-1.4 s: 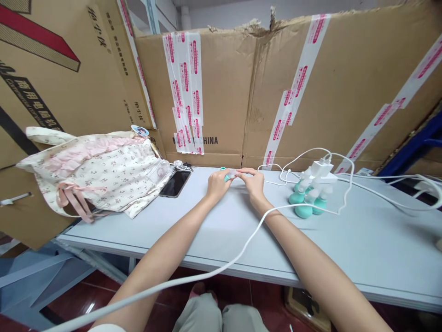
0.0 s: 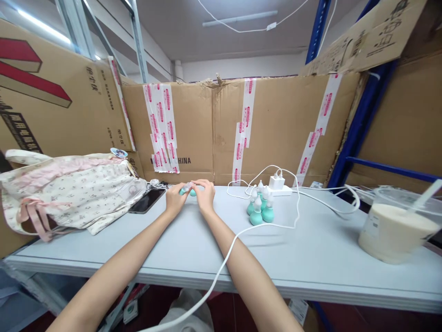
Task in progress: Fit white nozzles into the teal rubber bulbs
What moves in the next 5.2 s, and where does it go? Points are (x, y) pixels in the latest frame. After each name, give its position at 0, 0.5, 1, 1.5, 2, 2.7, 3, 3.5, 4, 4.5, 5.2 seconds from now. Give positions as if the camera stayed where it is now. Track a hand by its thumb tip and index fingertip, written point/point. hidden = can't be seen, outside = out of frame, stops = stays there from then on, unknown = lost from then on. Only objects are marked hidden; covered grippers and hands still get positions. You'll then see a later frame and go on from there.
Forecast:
teal rubber bulb: (182, 192) (185, 193) (186, 193) (190, 194) (191, 193) (191, 193) (192, 194) (193, 193) (173, 184) (183, 187) (188, 191)
translucent white nozzle: (189, 187) (191, 189) (192, 188) (195, 188) (194, 188) (195, 189) (196, 190) (198, 191) (178, 181) (188, 184) (193, 188)
left hand: (191, 187)/(189, 189) (193, 189)/(192, 191) (194, 188)/(193, 190) (194, 191)/(195, 189) (197, 189)/(197, 190) (198, 190)/(198, 192) (199, 190)/(197, 193) (198, 189)/(197, 192) (180, 182)/(178, 183) (187, 186)/(185, 184) (193, 190)/(194, 187)
right hand: (192, 184)/(191, 182) (196, 183)/(194, 185) (195, 183)/(196, 183) (195, 184)/(197, 184) (196, 185)/(197, 182) (196, 186)/(200, 184) (198, 185)/(199, 185) (206, 182)/(207, 183) (206, 193)/(206, 195) (207, 191)/(206, 193) (208, 190)/(208, 188)

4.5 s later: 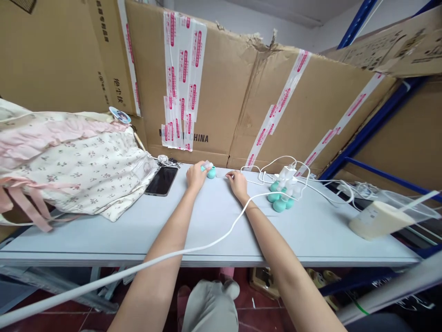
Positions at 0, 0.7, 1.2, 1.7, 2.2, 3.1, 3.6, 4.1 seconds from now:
teal rubber bulb: (203, 168) (209, 172) (208, 167) (207, 167) (206, 167) (207, 167) (212, 171) (209, 170)
translucent white nozzle: (209, 165) (215, 169) (213, 165) (213, 165) (212, 165) (213, 165) stops
left hand: (209, 167)/(205, 165) (216, 172)/(215, 169) (213, 170)/(212, 168) (213, 169)/(211, 166) (212, 168)/(209, 165) (213, 169)/(211, 167) stops

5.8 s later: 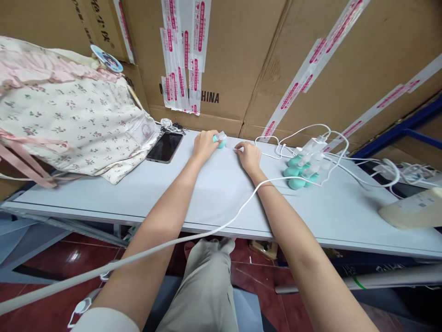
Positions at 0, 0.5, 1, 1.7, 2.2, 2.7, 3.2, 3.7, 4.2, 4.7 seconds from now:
teal rubber bulb: (215, 138) (214, 138) (214, 138) (212, 139) (216, 141) (216, 139) (214, 137) (217, 139) (218, 152) (219, 152)
translucent white nozzle: (222, 136) (220, 135) (220, 136) (220, 137) (223, 138) (224, 137) (221, 134) (224, 136) (226, 144) (225, 148)
left hand: (220, 140)/(218, 138) (219, 139)/(217, 138) (220, 140)/(217, 137) (219, 140)/(217, 138) (222, 143)/(222, 140) (228, 141)/(224, 144) (226, 137)/(222, 138) (228, 140)/(223, 144) (236, 150)/(229, 153) (230, 157)/(225, 157)
right hand: (237, 150)/(235, 149) (237, 150)/(234, 149) (239, 150)/(234, 147) (240, 149)/(235, 146) (231, 146)/(227, 138) (242, 140)/(241, 137) (244, 149)/(245, 148) (244, 150)/(245, 148) (233, 143)/(229, 140) (230, 147)/(228, 148)

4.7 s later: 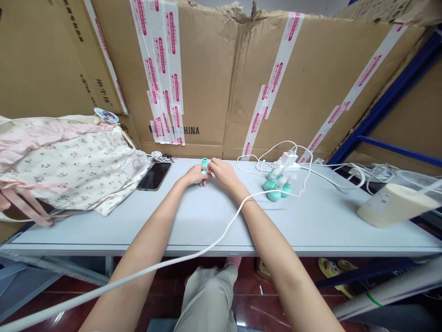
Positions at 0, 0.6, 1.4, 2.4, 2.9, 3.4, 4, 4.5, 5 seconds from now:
teal rubber bulb: (202, 175) (200, 174) (204, 172) (201, 163) (193, 159) (194, 160) (196, 161) stops
translucent white nozzle: (207, 172) (206, 173) (208, 170) (205, 159) (195, 153) (196, 155) (198, 156) (200, 157) (201, 159)
left hand: (213, 179)/(208, 179) (212, 176)/(210, 176) (211, 177)/(208, 179) (209, 164)/(208, 166) (200, 158)/(201, 160) (201, 159)/(202, 162) (203, 161)/(203, 163) (203, 162)/(203, 164) (205, 164)/(204, 166)
right hand: (210, 170)/(209, 171) (229, 152)/(226, 149) (210, 170)/(209, 170) (227, 159)/(227, 161) (217, 170)/(218, 171) (219, 169)/(219, 170) stops

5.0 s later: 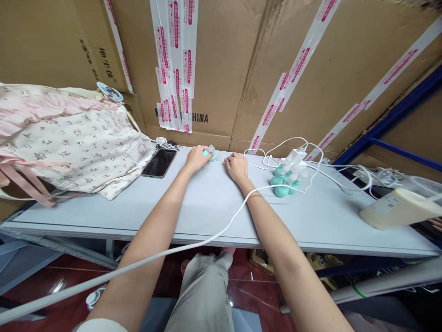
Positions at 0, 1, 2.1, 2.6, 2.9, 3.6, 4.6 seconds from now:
teal rubber bulb: (206, 153) (217, 155) (207, 158) (207, 162) stops
translucent white nozzle: (211, 148) (225, 152) (222, 159) (221, 160) (225, 160) (235, 163) (235, 163)
left hand: (213, 154)/(212, 156) (223, 158)/(220, 154) (212, 152)/(211, 149) (212, 159)/(210, 155) (212, 162)/(209, 151) (211, 167)/(206, 164) (207, 169)/(204, 160)
right hand: (226, 158)/(226, 162) (223, 152)/(223, 149) (223, 160)/(220, 157) (225, 162)/(219, 155) (227, 160)/(222, 152) (264, 139)/(255, 139) (266, 140)/(257, 140)

